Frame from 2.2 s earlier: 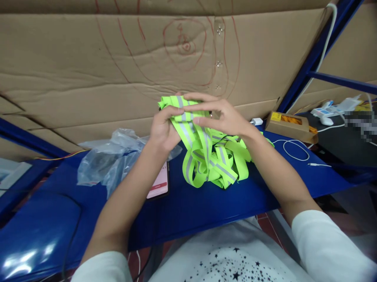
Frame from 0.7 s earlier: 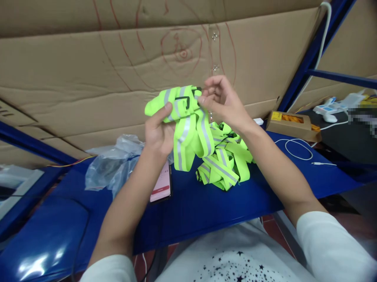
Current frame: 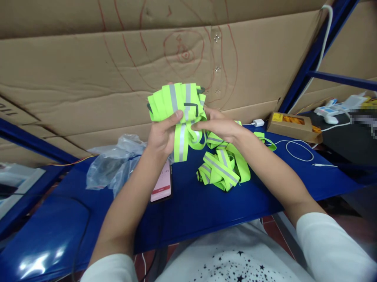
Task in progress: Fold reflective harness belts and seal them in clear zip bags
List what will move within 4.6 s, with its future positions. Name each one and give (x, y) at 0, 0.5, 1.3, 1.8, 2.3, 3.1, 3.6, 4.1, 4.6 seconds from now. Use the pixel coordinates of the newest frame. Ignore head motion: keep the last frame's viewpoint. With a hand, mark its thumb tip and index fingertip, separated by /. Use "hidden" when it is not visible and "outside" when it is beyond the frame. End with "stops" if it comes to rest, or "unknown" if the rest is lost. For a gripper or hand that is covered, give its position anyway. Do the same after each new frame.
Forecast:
neon green reflective harness belt: (179, 108) (179, 110) (199, 108) (200, 159) (197, 160) (201, 166) (206, 181) (205, 173) (204, 171)
left hand: (185, 109)/(183, 95) (186, 117)/(175, 95) (189, 114)/(196, 106) (195, 163)/(199, 156) (203, 170)/(190, 150) (196, 166)/(198, 158) (202, 179)/(204, 171) (201, 171)/(201, 165) (198, 168)/(198, 161)
right hand: (191, 130)/(186, 117) (179, 119)/(182, 121) (199, 115)/(194, 109) (201, 179)/(192, 157) (208, 157)/(207, 144) (224, 152)/(212, 150) (230, 186)/(221, 174) (226, 160)/(223, 163) (219, 166)/(207, 151)

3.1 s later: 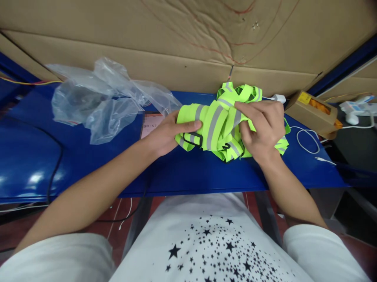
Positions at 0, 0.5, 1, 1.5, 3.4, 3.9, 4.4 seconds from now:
neon green reflective harness belt: (209, 128) (212, 147) (212, 137) (209, 135) (184, 118) (187, 127) (188, 153)
left hand: (204, 125)/(205, 117) (208, 143)/(210, 135) (207, 133)/(206, 127) (205, 128)/(204, 122) (184, 109)/(174, 82) (180, 110)/(181, 101) unknown
right hand: (244, 117)/(232, 110) (245, 158)/(234, 143) (243, 128)/(239, 130) (227, 134)/(221, 111) (200, 161)/(195, 145) (219, 139)/(211, 115) (210, 147)/(190, 130)

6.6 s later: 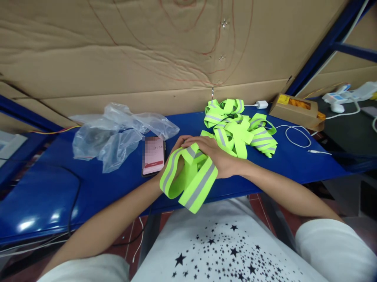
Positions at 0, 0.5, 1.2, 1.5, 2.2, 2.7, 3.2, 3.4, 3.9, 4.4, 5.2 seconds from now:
neon green reflective harness belt: (190, 171) (200, 154) (207, 141) (204, 141) (204, 149) (200, 159) (211, 159) (214, 158) (206, 147) (208, 153) (197, 143)
left hand: (197, 147)/(193, 142) (196, 148)/(195, 144) (208, 162)/(201, 145) (207, 157)/(200, 139) (209, 167)/(191, 124) (195, 159)/(190, 130) (212, 176)/(211, 142) (216, 177)/(220, 142) (209, 160)/(185, 120) (213, 167)/(199, 137) (206, 161)/(190, 132)
right hand: (191, 175)/(183, 149) (199, 143)/(199, 140) (207, 130)/(207, 131) (208, 134)/(209, 132) (203, 146)/(197, 130) (206, 132)/(186, 131) (211, 140)/(192, 135) (212, 138)/(195, 138) (216, 131)/(207, 135) (218, 124)/(204, 136) (208, 151)/(193, 125)

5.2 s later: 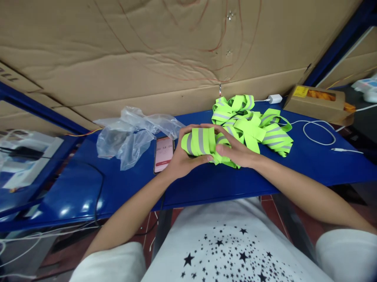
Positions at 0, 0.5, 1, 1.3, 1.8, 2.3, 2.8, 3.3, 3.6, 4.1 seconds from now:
neon green reflective harness belt: (204, 143) (201, 140) (198, 139) (201, 142) (218, 121) (217, 125) (229, 114) (222, 138) (222, 138) (218, 146)
clear plastic zip bag: (135, 148) (135, 148) (135, 148) (135, 148) (130, 152) (129, 154) (199, 152) (195, 156) (191, 155) (188, 156)
left hand: (213, 160)/(196, 131) (210, 152)/(193, 131) (207, 154)/(191, 128) (211, 159)/(196, 132) (157, 141)/(149, 123) (150, 146)/(140, 130) (211, 170)/(212, 141) (212, 175)/(203, 142) (210, 167)/(199, 134) (212, 169)/(198, 133)
right hand: (213, 151)/(199, 124) (211, 132)/(211, 121) (209, 146)/(202, 129) (203, 156)/(200, 137) (216, 126)/(224, 117) (214, 129)/(227, 119) (226, 115)/(231, 103) (220, 137)/(221, 133) (221, 135)/(223, 131) (219, 148)/(218, 141)

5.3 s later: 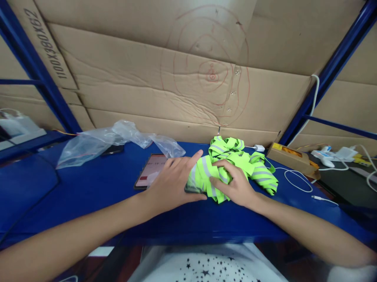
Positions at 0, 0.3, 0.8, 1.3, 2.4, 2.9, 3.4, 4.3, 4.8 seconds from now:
neon green reflective harness belt: (209, 176) (209, 184) (207, 188) (206, 197) (206, 187) (205, 186) (206, 193) (206, 198) (204, 202)
clear plastic zip bag: (190, 180) (174, 187) (188, 188) (179, 190) (164, 200) (167, 202) (171, 207) (168, 217) (173, 221)
left hand: (207, 199)/(202, 152) (209, 209)/(210, 166) (206, 213)/(202, 154) (209, 223)/(210, 164) (204, 213)/(218, 180) (203, 192)/(208, 186) (204, 195)/(199, 184) (207, 196)/(201, 185) (211, 196)/(210, 182)
right hand: (211, 178)/(212, 169) (203, 191)/(204, 160) (209, 192)/(203, 182) (210, 210)/(199, 182) (209, 186)/(215, 173) (211, 177)/(208, 164) (209, 181)/(206, 173) (209, 183)/(207, 176) (208, 190)/(209, 177)

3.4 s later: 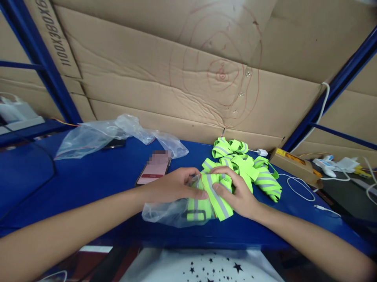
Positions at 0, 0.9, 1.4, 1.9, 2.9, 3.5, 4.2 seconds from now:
neon green reflective harness belt: (211, 196) (212, 201) (209, 206) (208, 186) (214, 189) (213, 181) (214, 189)
clear plastic zip bag: (177, 210) (177, 212) (179, 219) (180, 197) (187, 207) (191, 195) (188, 210)
left hand: (210, 199)/(203, 186) (214, 200)/(206, 187) (218, 201)/(215, 185) (213, 180)/(203, 158) (217, 206)/(217, 186) (214, 194)/(209, 178) (214, 193)/(220, 193)
right hand: (215, 183)/(213, 175) (216, 187)/(214, 179) (214, 194)/(216, 180) (210, 192)/(216, 163) (219, 190)/(219, 177) (215, 181)/(213, 164) (216, 175)/(217, 175)

